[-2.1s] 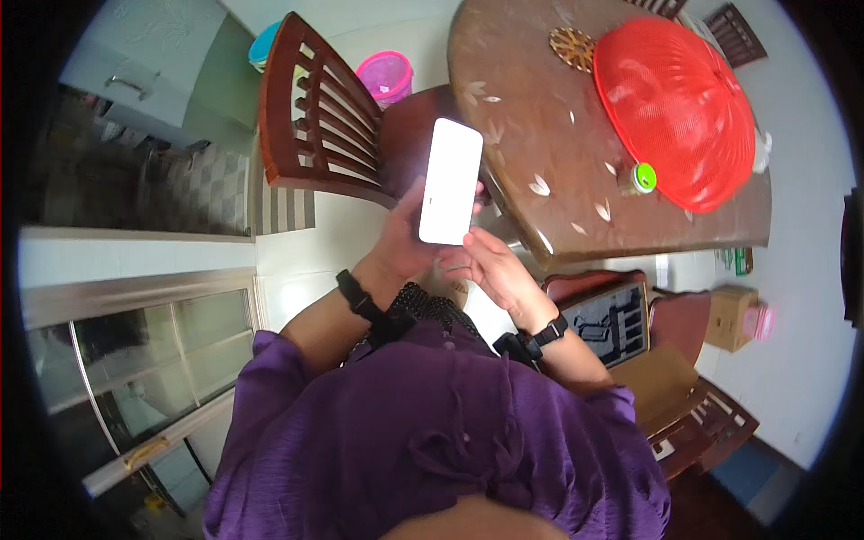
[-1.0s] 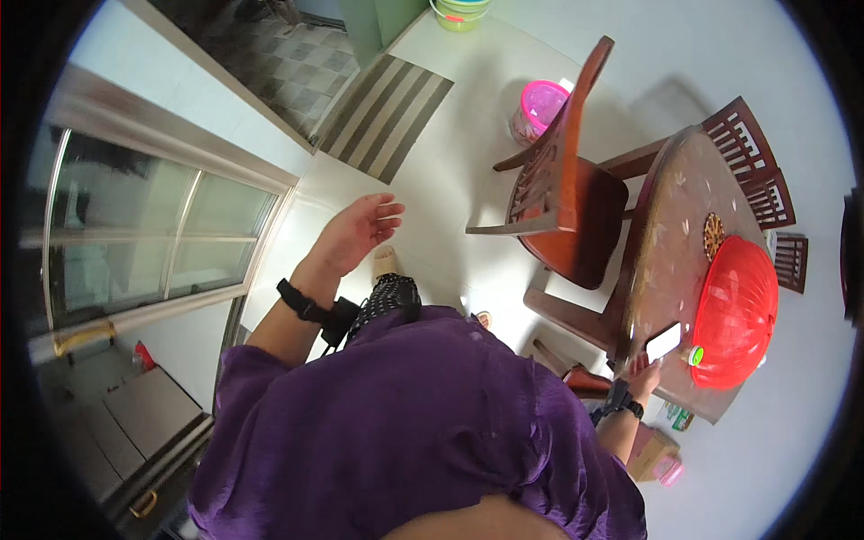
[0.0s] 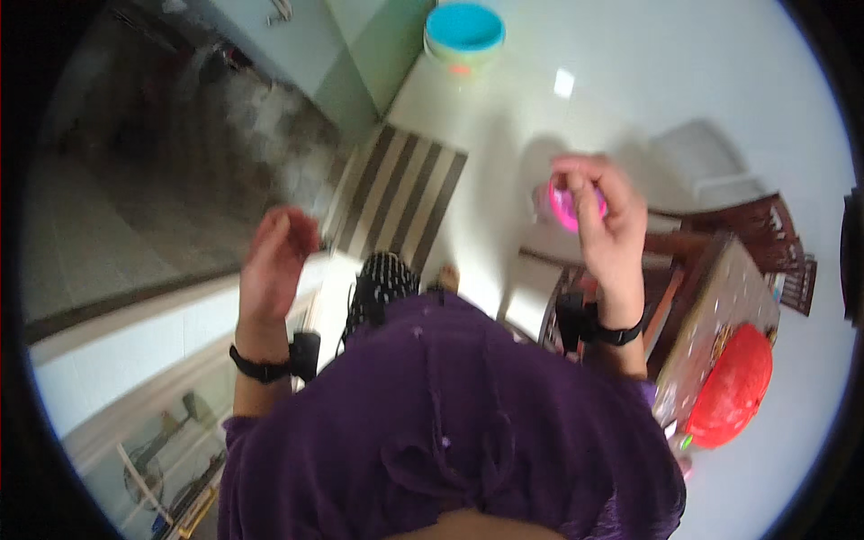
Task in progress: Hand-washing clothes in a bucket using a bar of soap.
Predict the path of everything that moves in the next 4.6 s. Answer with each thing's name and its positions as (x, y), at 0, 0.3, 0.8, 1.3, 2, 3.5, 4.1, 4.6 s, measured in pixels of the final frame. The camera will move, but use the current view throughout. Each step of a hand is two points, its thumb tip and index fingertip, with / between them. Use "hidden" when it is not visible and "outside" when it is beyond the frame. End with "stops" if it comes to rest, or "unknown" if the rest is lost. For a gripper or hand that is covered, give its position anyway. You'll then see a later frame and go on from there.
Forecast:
left hand: (280, 222)/(295, 211) (314, 78)/(329, 74) outside outside outside (179, 67)/(190, 64) (121, 89)/(133, 77) (161, 42)/(173, 36)
right hand: (571, 178)/(560, 167) outside outside outside outside unknown

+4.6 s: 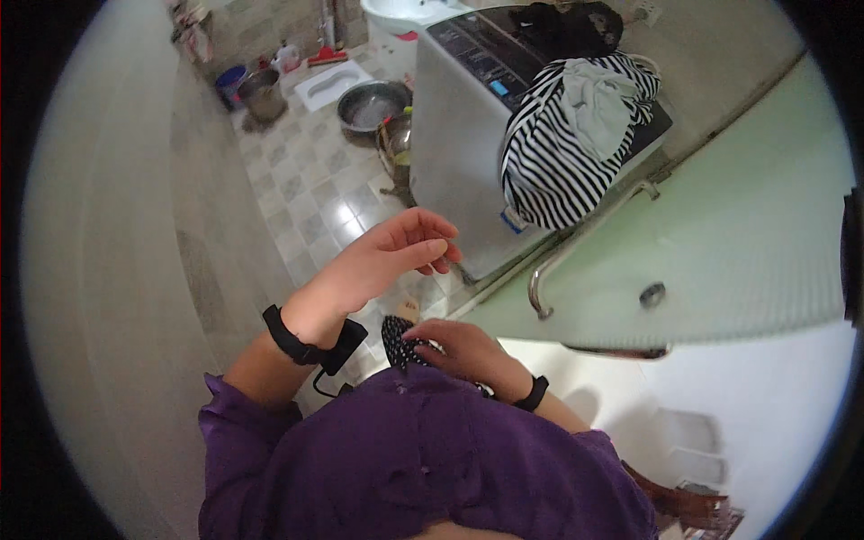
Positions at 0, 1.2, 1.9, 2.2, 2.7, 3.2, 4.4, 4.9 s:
pale green underwear: (598, 108) (595, 92) (500, 15) (489, 9) outside (467, 2) (482, 4) (460, 34)
left hand: (443, 243)/(457, 236) (464, 39)/(482, 52) (506, 5)/(531, 21) outside/(493, 6) outside outside outside (443, 9)/(456, 15)
right hand: (421, 350)/(413, 336) (599, 115)/(621, 92) (506, 25)/(522, 21) (545, 31)/(549, 35) (494, 21)/(523, 12) (560, 23)/(547, 15) (568, 14)/(554, 10) (581, 24)/(611, 17)

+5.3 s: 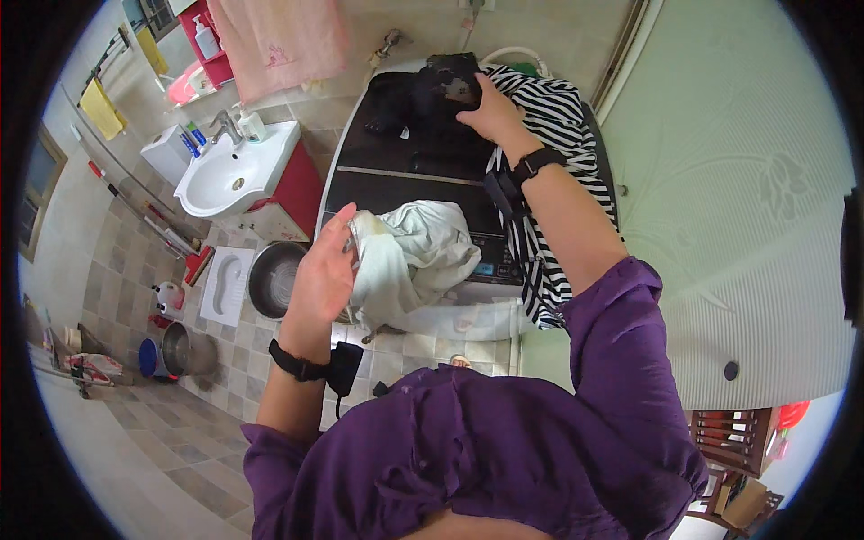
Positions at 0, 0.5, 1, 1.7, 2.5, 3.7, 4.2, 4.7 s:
pale green underwear: (408, 259) (413, 254) (405, 276) (440, 249) hidden hidden hidden hidden
black lace bra: (432, 94) (418, 99) (363, 166) (352, 246) hidden hidden hidden (324, 441)
black-and-white striped garment: (556, 169) (556, 169) (556, 169) (546, 189) (284, 262) (292, 423) stops
left hand: (332, 224)/(357, 210) (343, 217)/(368, 204) (318, 203)/(363, 193) (319, 250)/(342, 237) (307, 312)/(311, 287) (302, 463)/(301, 443) (311, 463)/(304, 448) (307, 455)/(294, 444)
right hand: (464, 116)/(479, 79) (438, 102)/(455, 60) (384, 218)/(383, 208) (547, 138)/(562, 107) (296, 363)/(257, 351) (288, 425)/(279, 420) (312, 393)/(288, 392) (310, 329)/(310, 335)

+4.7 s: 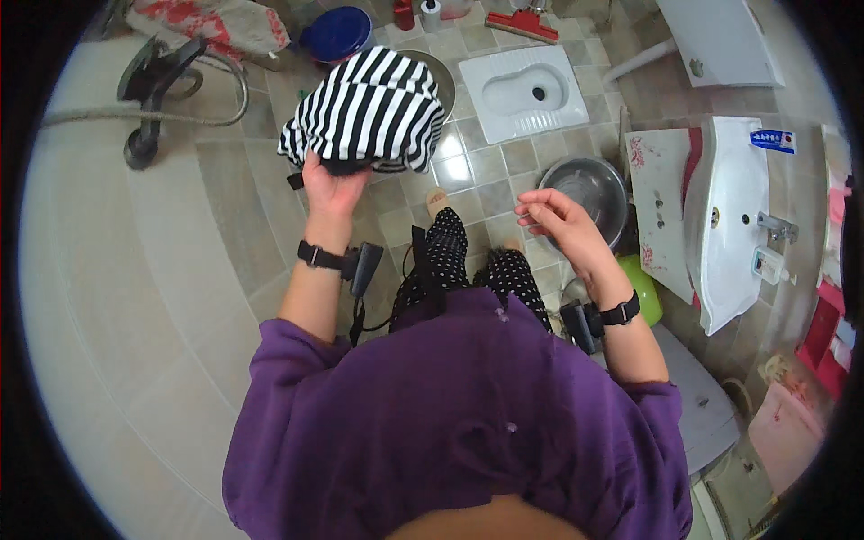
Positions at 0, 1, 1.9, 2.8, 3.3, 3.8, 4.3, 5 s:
black lace bra: (337, 166) (373, 127) stops
black-and-white striped garment: (367, 111) (380, 129) stops
left hand: (316, 136)/(339, 114) (358, 199)/(370, 188) (400, 232)/(416, 187) (451, 208)/(457, 157) (444, 144)/(440, 108) (431, 280)/(425, 265) (453, 339)/(437, 328) (449, 336)/(441, 336)
right hand: (533, 207)/(520, 200) (493, 198)/(493, 200) unknown

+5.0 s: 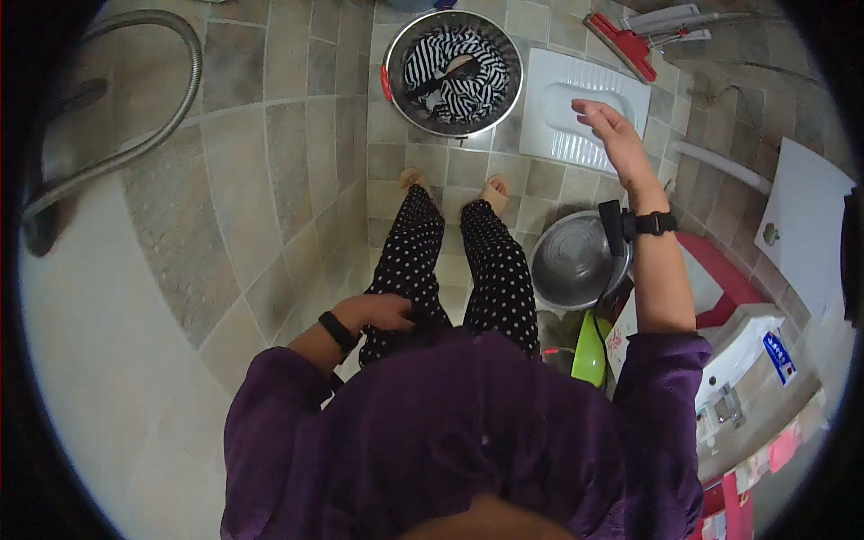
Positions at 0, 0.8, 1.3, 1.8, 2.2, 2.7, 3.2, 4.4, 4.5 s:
black lace bra: (452, 70) (456, 71) (442, 76) hidden hidden hidden hidden (435, 100) (434, 104)
black-and-white striped garment: (456, 76) (445, 79) (448, 72) (449, 79) (437, 75) (442, 69) (441, 84) stops
left hand: (413, 324)/(404, 316) (408, 105)/(387, 93) (404, 112)/(389, 95) (422, 103)/(406, 78) (437, 89)/(425, 80) (431, 86)/(425, 78) (426, 90)/(422, 81) (430, 79)/(421, 77) (431, 79)/(422, 78)
right hand: (590, 108)/(575, 107) (470, 90)/(478, 55) (439, 104)/(440, 61) (459, 94)/(453, 79) (457, 81)/(456, 69) (443, 110)/(425, 75) (446, 86)/(437, 69) (449, 99)/(441, 77) (450, 106)/(438, 82)

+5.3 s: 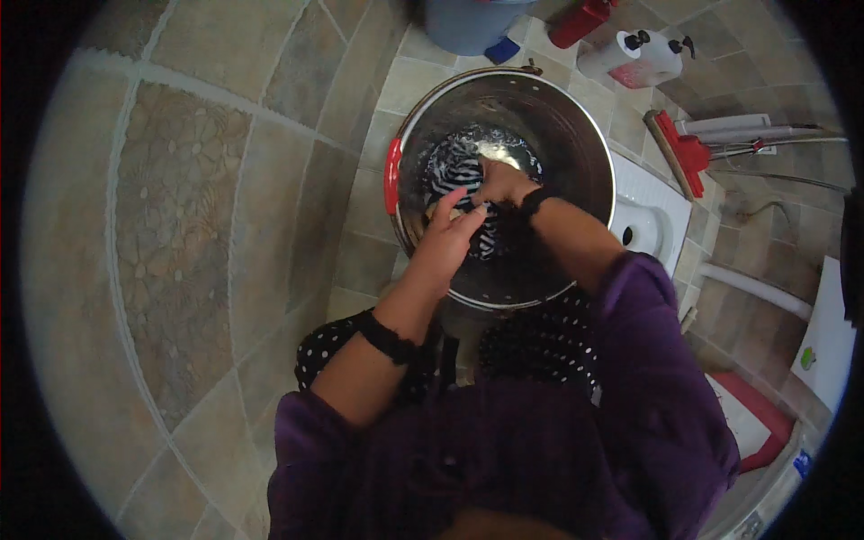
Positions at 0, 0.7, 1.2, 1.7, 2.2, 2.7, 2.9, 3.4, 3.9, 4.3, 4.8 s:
black-and-white striped garment: (466, 182) (494, 179) (479, 197) (464, 212) (478, 182) (466, 189) (485, 185) (482, 189) (523, 183) stops
left hand: (485, 209)/(468, 191) (497, 197)/(466, 177) (459, 181)/(439, 182) (462, 175)/(491, 167) (459, 194)/(448, 172) (461, 194)/(451, 178) (444, 178)/(444, 173) (466, 174)/(483, 174) (523, 249)/(530, 189) (380, 482)/(394, 408) unknown
right hand: (480, 198)/(478, 164) (471, 245)/(453, 207) (479, 200)/(472, 175) (462, 209)/(480, 168) (467, 241)/(459, 180) (477, 202)/(477, 172) (494, 206)/(493, 166) (489, 220)/(487, 182) (543, 274)/(537, 243) (623, 386)/(604, 339) unknown

